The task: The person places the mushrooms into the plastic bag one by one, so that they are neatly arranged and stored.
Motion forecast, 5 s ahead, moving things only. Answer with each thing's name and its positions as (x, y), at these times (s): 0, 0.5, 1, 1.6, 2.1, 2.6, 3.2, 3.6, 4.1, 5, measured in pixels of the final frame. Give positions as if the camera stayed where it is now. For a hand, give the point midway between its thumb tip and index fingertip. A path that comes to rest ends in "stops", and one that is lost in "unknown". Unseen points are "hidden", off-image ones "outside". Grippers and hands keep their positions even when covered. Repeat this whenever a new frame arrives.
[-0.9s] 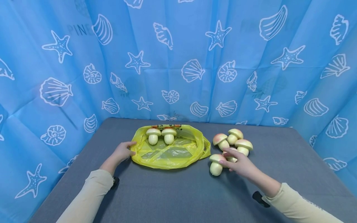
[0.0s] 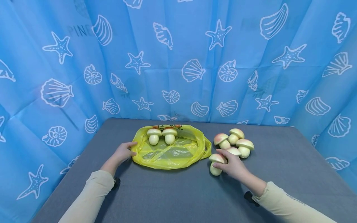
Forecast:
cream toy mushroom with pinkish cap: (217, 164) (215, 164) (212, 164) (212, 162) (209, 152) (202, 146) (199, 144) (197, 142) (193, 140) (188, 137)
right hand: (218, 157) (217, 159) (216, 161) (216, 159) (215, 149) (208, 143) (205, 141) (202, 139) (199, 139) (193, 138)

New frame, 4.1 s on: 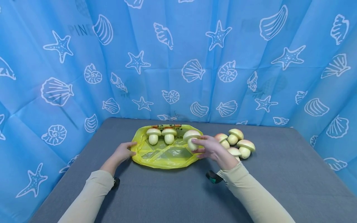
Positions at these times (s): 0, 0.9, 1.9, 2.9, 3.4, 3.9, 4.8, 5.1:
cream toy mushroom with pinkish cap: (192, 139) (187, 137) stops
right hand: (199, 139) (193, 138) (190, 135) (189, 138) (196, 137) (201, 137) (218, 137) (224, 137)

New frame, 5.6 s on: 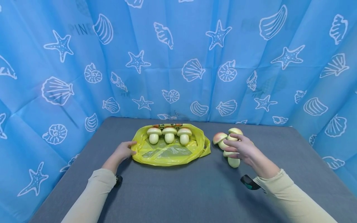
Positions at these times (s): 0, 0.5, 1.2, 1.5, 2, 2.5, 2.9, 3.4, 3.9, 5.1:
cream toy mushroom with pinkish cap: (233, 158) (233, 158) (233, 158) (233, 158) (233, 158) (233, 158) (234, 156) (233, 157) (233, 157) (224, 149)
right hand: (232, 138) (238, 140) (243, 143) (243, 144) (243, 147) (240, 148) (239, 148) (238, 148) (236, 148) (232, 143)

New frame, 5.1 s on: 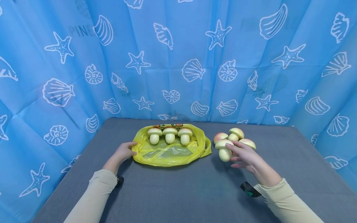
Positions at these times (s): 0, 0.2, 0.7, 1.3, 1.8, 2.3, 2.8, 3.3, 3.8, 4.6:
cream toy mushroom with pinkish cap: (224, 149) (222, 148) (216, 145) (208, 142) (202, 141) (196, 141) (188, 140) (182, 141) (174, 143) (164, 144)
right hand: (232, 143) (230, 142) (223, 139) (214, 137) (209, 135) (203, 135) (196, 135) (188, 136) (181, 136) (172, 138)

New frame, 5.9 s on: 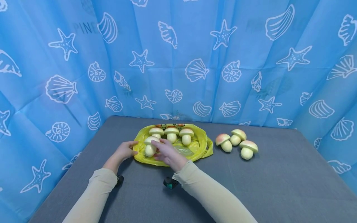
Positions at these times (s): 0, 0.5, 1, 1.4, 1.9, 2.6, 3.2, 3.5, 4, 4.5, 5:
right hand: (158, 140) (156, 143) (155, 145) (155, 147) (154, 148) (159, 148) (167, 145) (173, 143) (180, 144) (188, 143) (195, 142)

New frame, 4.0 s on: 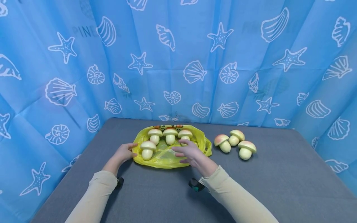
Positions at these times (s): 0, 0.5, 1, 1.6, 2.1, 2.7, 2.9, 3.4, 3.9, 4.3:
right hand: (179, 144) (186, 143) (194, 142) (201, 141) (208, 140) (216, 139) (218, 139) (225, 138) (233, 138) (240, 139)

